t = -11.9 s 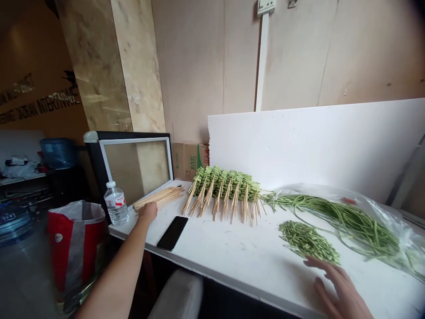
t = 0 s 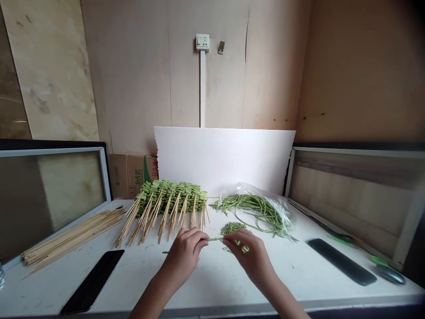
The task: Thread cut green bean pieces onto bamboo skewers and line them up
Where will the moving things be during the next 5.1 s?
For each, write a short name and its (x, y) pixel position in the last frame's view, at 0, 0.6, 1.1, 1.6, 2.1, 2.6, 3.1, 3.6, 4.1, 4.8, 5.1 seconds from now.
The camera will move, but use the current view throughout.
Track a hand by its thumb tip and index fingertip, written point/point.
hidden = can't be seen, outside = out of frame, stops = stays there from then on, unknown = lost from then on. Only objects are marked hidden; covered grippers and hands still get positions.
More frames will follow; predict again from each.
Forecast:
long green bean: (212, 239) (207, 251) (195, 260) (178, 258) (187, 261) (185, 260) (184, 268) (172, 266) (182, 267) (197, 260) (197, 258)
left hand: (204, 240)/(210, 241) (212, 249)/(214, 253) (210, 263)/(216, 273) (202, 244)/(209, 247) (212, 256)/(215, 241) (213, 260)/(217, 262) (208, 267)/(214, 281) (201, 248)/(208, 248) (207, 256)/(214, 243) (211, 262)/(219, 264) (210, 257)/(215, 259)
right hand: (226, 241)/(224, 240) (218, 253)/(218, 254) (214, 262)/(215, 269) (217, 262)/(220, 265) (214, 260)/(212, 257) (216, 259)/(217, 261) (218, 263)/(217, 269) (220, 258)/(222, 263) (214, 258)/(212, 253) (216, 258)/(216, 262) (216, 260)/(216, 260)

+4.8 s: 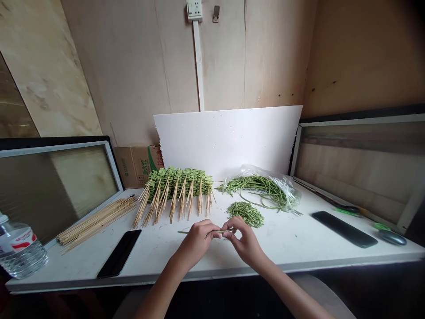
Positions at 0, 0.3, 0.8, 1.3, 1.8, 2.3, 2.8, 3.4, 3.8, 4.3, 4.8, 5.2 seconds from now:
long green bean: (206, 232) (206, 231) (207, 235) (196, 231) (202, 231) (206, 230) (190, 223) (207, 229) (216, 228) (216, 233) (217, 238) (219, 235)
left hand: (218, 233)/(226, 234) (217, 230)/(222, 231) (219, 234)/(223, 242) (210, 225)/(218, 224) (217, 231)/(222, 222) (220, 232)/(223, 234) (204, 226)/(209, 233) (212, 230)/(220, 220) (215, 230)/(221, 227) (216, 234)/(224, 236) (214, 239)/(224, 246) (214, 237)/(220, 244)
right hand: (223, 230)/(223, 233) (223, 231)/(223, 231) (222, 233)/(224, 239) (229, 229)/(232, 233) (223, 230)/(220, 228) (223, 231)/(224, 231) (230, 224)/(232, 228) (233, 219)/(232, 231) (225, 228)/(223, 226) (224, 231)/(222, 235) (226, 236)/(223, 241) (225, 233)/(224, 238)

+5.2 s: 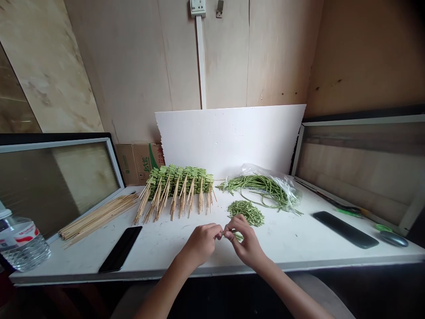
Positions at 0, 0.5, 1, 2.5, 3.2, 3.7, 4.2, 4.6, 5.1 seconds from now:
long green bean: (220, 233) (220, 233) (207, 224) (219, 235) (211, 226) (219, 231) hidden hidden hidden
left hand: (215, 234)/(221, 242) (215, 235)/(216, 243) (209, 224)/(215, 230) (216, 232)/(222, 244) (212, 215)/(213, 222) (224, 227)/(224, 227) (109, 197)/(116, 197) (92, 231)/(96, 232) (91, 229)/(95, 229)
right hand: (226, 231)/(225, 236) (225, 231)/(226, 238) (234, 216)/(236, 219) (224, 231)/(224, 237) (235, 225)/(239, 230) (221, 232)/(221, 235) (228, 223)/(228, 224) (226, 222)/(228, 223) (229, 218)/(229, 218)

